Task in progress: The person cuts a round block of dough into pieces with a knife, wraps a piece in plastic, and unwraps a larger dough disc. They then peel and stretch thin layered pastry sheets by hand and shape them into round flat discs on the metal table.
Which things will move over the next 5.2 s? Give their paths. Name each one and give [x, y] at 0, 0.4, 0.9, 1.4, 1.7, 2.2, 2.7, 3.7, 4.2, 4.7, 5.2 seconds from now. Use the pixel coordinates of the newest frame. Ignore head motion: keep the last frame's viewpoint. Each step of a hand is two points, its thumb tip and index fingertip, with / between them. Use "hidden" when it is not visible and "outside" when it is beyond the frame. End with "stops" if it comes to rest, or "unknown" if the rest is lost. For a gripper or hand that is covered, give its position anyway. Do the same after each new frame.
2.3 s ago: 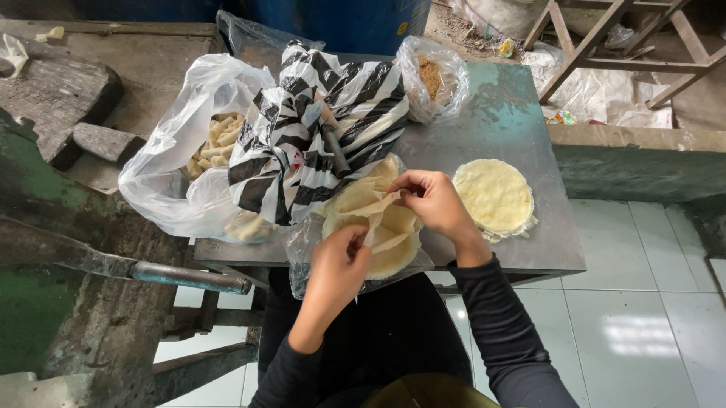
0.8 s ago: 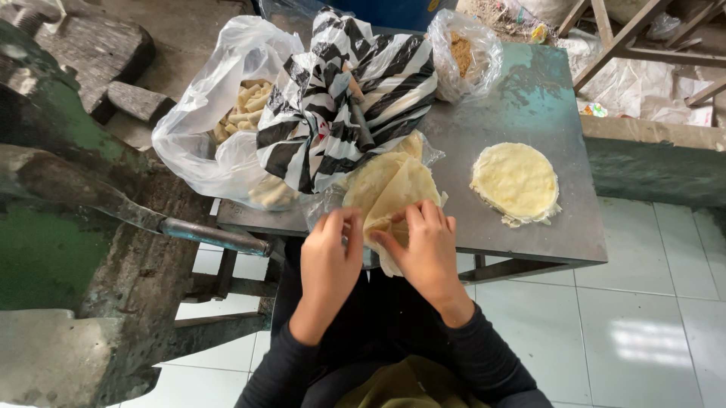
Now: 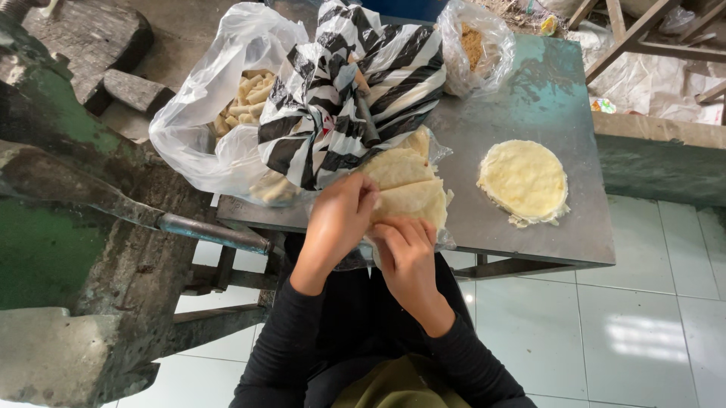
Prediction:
thin round pastry sheet: [403, 215] [408, 245] [543, 279] [480, 240] [466, 238] [457, 245] [461, 260] [436, 230] [465, 215] [604, 176] [601, 123]
left hand: [375, 194]/[370, 189] [370, 178]/[372, 172] [370, 174]/[369, 167] [471, 262]/[474, 233] [451, 250]/[458, 229] [468, 259]/[456, 229] [456, 251]/[456, 239] [443, 206]/[443, 198] [484, 169]/[475, 156] [594, 167]/[577, 154] [541, 138]/[546, 135]
right hand: [380, 237]/[375, 227] [427, 280]/[427, 276] [582, 272]/[580, 252] [478, 266]/[487, 246] [452, 265]/[478, 231] [474, 248]/[480, 228] [474, 254]/[476, 237] unknown

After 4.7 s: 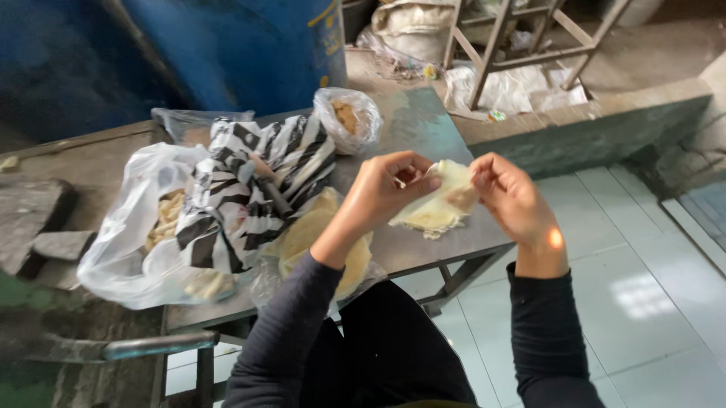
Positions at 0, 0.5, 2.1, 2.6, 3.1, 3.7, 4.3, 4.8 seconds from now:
thin round pastry sheet: [440, 190] [440, 155] [419, 198] stops
thin round pastry sheet: [318, 253] [318, 253] [318, 253] [318, 253] [318, 253] [326, 242] [387, 241] [385, 218]
left hand: [435, 186]/[424, 180] [415, 174]/[417, 170] unknown

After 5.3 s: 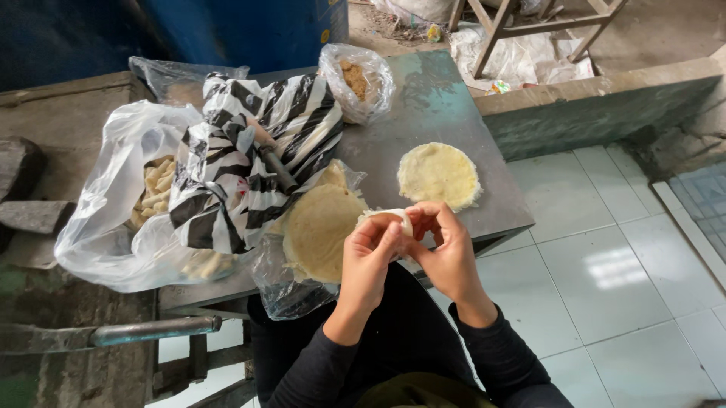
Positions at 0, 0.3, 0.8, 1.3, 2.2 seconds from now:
thin round pastry sheet: [395, 224] [397, 230] [403, 248] [412, 251] [405, 255]
left hand: [392, 225]/[402, 222] [381, 223]/[385, 224] [400, 230]/[403, 226] [413, 245]/[408, 234] [384, 234]/[396, 230]
right hand: [397, 238]/[409, 213] [417, 224]/[411, 216] [417, 232]/[414, 224] [429, 227]/[422, 230] [429, 221]/[413, 218]

